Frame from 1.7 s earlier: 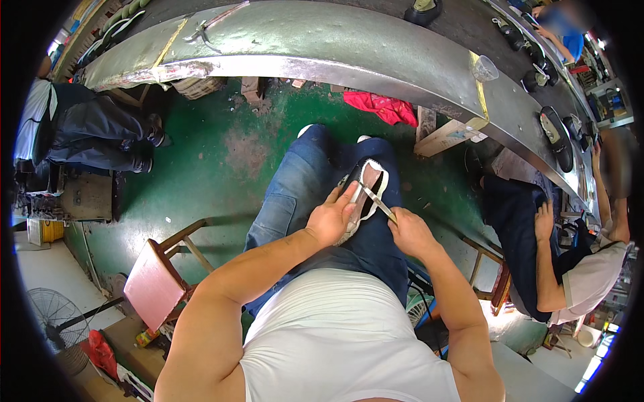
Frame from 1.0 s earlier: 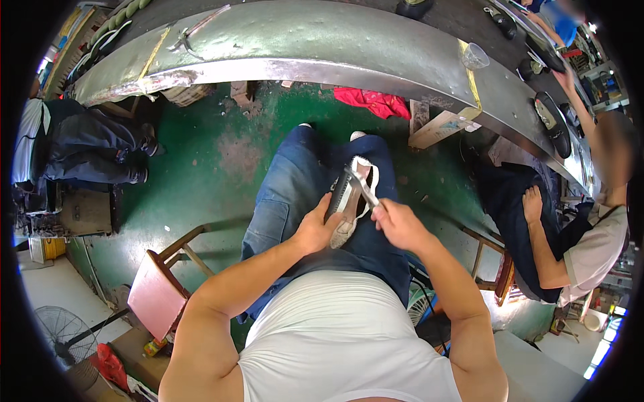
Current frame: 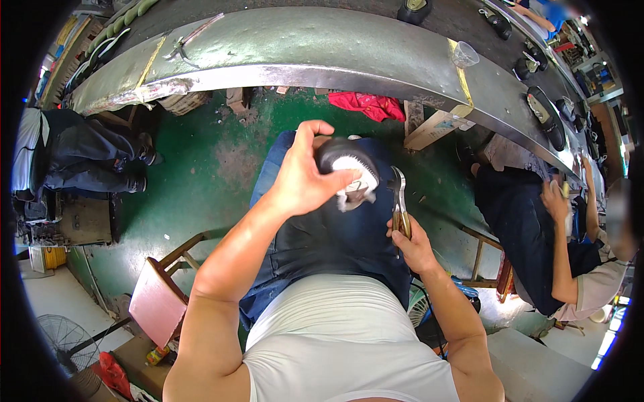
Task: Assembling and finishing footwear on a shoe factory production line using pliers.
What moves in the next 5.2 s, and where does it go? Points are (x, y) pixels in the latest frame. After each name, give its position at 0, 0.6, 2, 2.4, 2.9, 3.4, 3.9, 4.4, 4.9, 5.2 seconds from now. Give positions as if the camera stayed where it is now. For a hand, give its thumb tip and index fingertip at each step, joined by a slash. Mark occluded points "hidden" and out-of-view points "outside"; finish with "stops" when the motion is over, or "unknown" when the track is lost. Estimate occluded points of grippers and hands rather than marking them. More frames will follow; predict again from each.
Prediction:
lasting pliers with brass-colored handles: (401, 204) (374, 219) (386, 207) (371, 196) (364, 237) (359, 239) (375, 227) (365, 196) (386, 212) (382, 219)
black loafer on a last: (347, 171) (350, 205) (351, 203) (351, 205) (351, 206) (350, 206) (352, 204) (354, 205) (351, 191) (351, 65)
left hand: (351, 171)/(331, 133) (343, 201)/(340, 184) (360, 189)/(349, 180) (362, 194)/(345, 182) (363, 193)/(343, 180) (362, 195)/(340, 181) (346, 228)/(328, 187) (344, 245)/(327, 190) (353, 179)/(341, 164) (289, 39)/(352, 47)
right hand: (393, 232)/(390, 223) (386, 242)/(386, 236) (394, 219)/(389, 223) (382, 200)/(389, 209) (385, 249)/(387, 241) (382, 251)/(387, 240) (392, 242)/(394, 243) (381, 204)/(386, 210) (397, 211)/(387, 223) (388, 236)/(394, 234)

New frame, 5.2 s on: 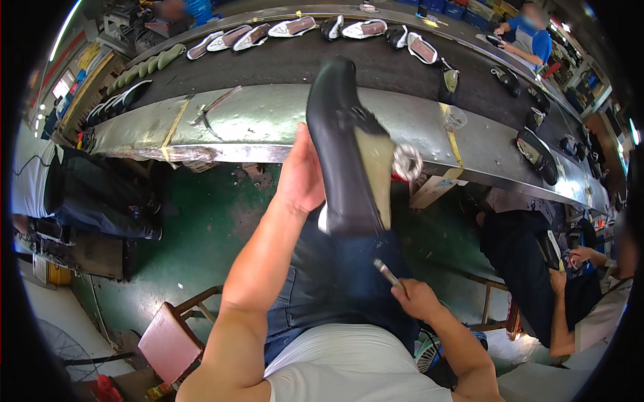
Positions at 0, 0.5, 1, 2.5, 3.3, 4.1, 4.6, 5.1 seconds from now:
lasting pliers with brass-colored handles: (390, 276) (381, 298) stops
black loafer on a last: (349, 151) (332, 155) (345, 162) (420, 78) (431, 77) stops
black loafer on a last: (293, 27) (293, 27) (293, 27) (293, 27) (293, 27) (275, 57) (241, 98) (256, 108)
black loafer on a last: (252, 37) (252, 37) (252, 37) (252, 37) (269, 28) (254, 60) (214, 104) (219, 105)
steel pincers: (213, 107) (213, 107) (213, 107) (190, 115) (173, 131) stops
left hand: (297, 129)/(350, 132) (307, 145)/(342, 149) (330, 177)/(336, 180) (191, 116)/(194, 111) (272, 30)/(261, 34) (259, 74)/(240, 84) (248, 130)/(228, 103) (276, 85)/(259, 80)
right hand: (392, 292)/(397, 290) (387, 284)/(391, 267) (352, 195)/(352, 175) (409, 94)/(414, 78) (392, 98)/(391, 91) (381, 93)/(382, 89) (373, 183)/(379, 153) (376, 317)/(385, 293)

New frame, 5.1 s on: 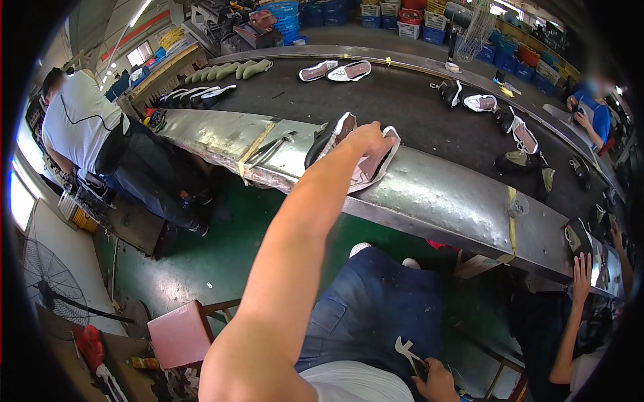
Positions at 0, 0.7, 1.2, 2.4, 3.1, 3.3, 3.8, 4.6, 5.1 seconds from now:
lasting pliers with brass-colored handles: (414, 360) (405, 334) (398, 328) (416, 312) (409, 311) (397, 360) hidden hidden hidden
black loafer on a last: (372, 161) (385, 323) (387, 325) (391, 321) (384, 314) (394, 306) (395, 331) (391, 339) (396, 327)
left hand: (393, 142)/(373, 129) (388, 305)/(391, 282) (388, 305)/(392, 282) (393, 300)/(396, 280) (381, 290)/(383, 273) (384, 303)/(384, 269) (399, 327)/(406, 309) (392, 312)/(402, 326) (399, 303)/(405, 316)
right hand: (414, 379)/(429, 360) (403, 359)/(402, 352) (402, 347)/(392, 344) (417, 331)/(410, 328) (409, 333)/(412, 317) (411, 358)/(412, 343) (407, 321)/(392, 325) (406, 331)/(395, 339) (410, 318)/(397, 325)

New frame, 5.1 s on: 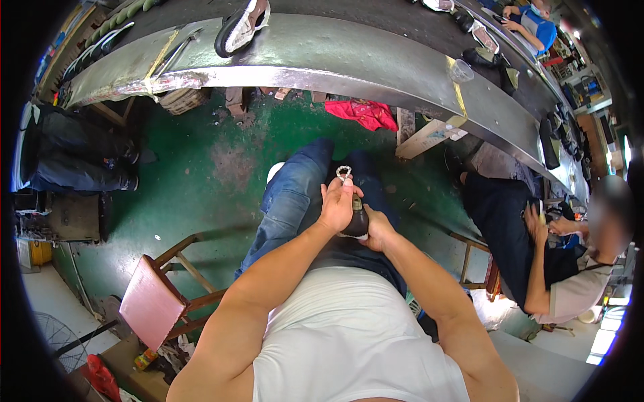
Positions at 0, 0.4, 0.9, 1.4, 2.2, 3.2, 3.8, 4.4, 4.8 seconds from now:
lasting pliers with brass-colored handles: hidden hidden (363, 239) (363, 239) (363, 239) (396, 255) (376, 233) (366, 233) (358, 227)
black loafer on a last: (353, 211) (358, 216) (350, 204) (347, 202) (351, 175) (348, 201) (358, 206) (355, 206) (348, 208)
left hand: (350, 181)/(360, 196) (356, 177)/(365, 195) (345, 165)/(356, 173) (346, 161)/(355, 173) (345, 170)/(353, 158) (333, 195)/(333, 198) (343, 238)/(334, 203) (350, 241)/(325, 205) (324, 207)/(335, 209)
right hand: (366, 199)/(354, 209) (376, 209)/(365, 217) (362, 193)/(353, 180) (362, 189)/(352, 179) (362, 192)/(366, 155) (404, 272)/(396, 267) (393, 247)/(389, 221) (377, 248)/(379, 239) (377, 247)/(379, 239)

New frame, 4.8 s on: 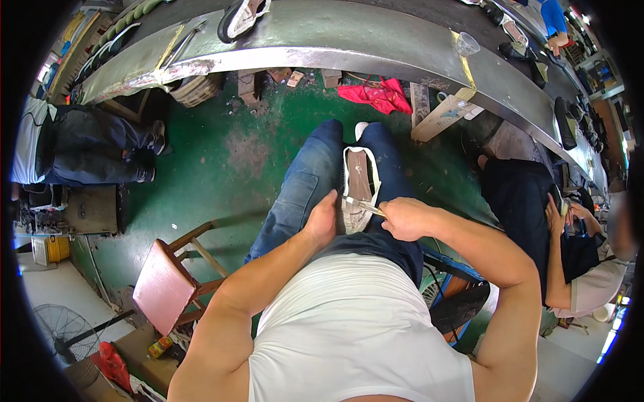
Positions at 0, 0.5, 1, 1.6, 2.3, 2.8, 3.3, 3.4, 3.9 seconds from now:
lasting pliers with brass-colored handles: (368, 207) (386, 201) (387, 154) (380, 212) (386, 185) (388, 203) (348, 194) (348, 192) (332, 223)
black loafer on a last: (359, 189) (366, 179) (364, 179) (360, 181) (361, 186) (348, 173) (339, 170) (340, 168) (345, 163)
left hand: (334, 188)/(347, 191) (343, 183)/(341, 176) (358, 189)/(363, 170) (355, 167)/(362, 169) (356, 208)/(335, 185) (322, 192)/(322, 154) (318, 183)/(317, 160) (317, 177)/(316, 157) (315, 151)/(318, 158)
right hand: (388, 228)/(391, 220) (394, 219)/(395, 202) (390, 175)/(396, 178) (397, 227)/(397, 208) (388, 200)/(391, 212) (389, 226)/(390, 218) (360, 212)/(361, 193) (354, 211)/(354, 196) (349, 231)/(349, 221)

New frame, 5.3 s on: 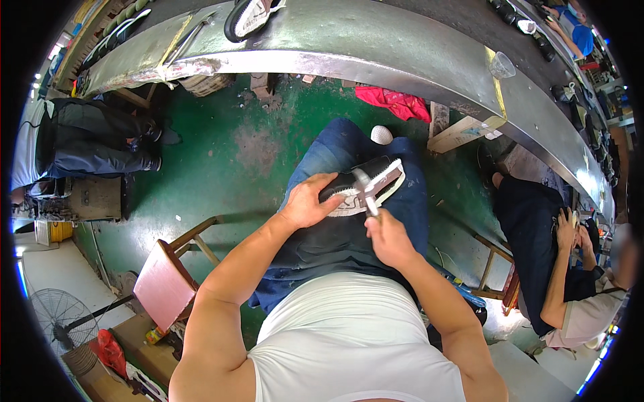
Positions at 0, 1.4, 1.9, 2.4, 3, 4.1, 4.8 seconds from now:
lasting pliers with brass-colored handles: (369, 200) (407, 205) (419, 223) (393, 224) (392, 214) (396, 215) (384, 207)
black loafer on a last: (362, 186) (359, 181) (370, 204) (378, 208) (373, 201) stops
left hand: (339, 197)/(333, 174) (338, 206)/(335, 170) (375, 196)/(374, 179) (365, 210)/(364, 206) (366, 200)/(360, 175) (368, 203)/(375, 179) (368, 209)/(352, 175)
right hand: (365, 222)/(368, 222) (401, 224)/(403, 224) (417, 248)/(418, 245) (402, 248)/(406, 242) (400, 230)/(403, 216) (397, 232)/(390, 237) (391, 214)/(398, 218)

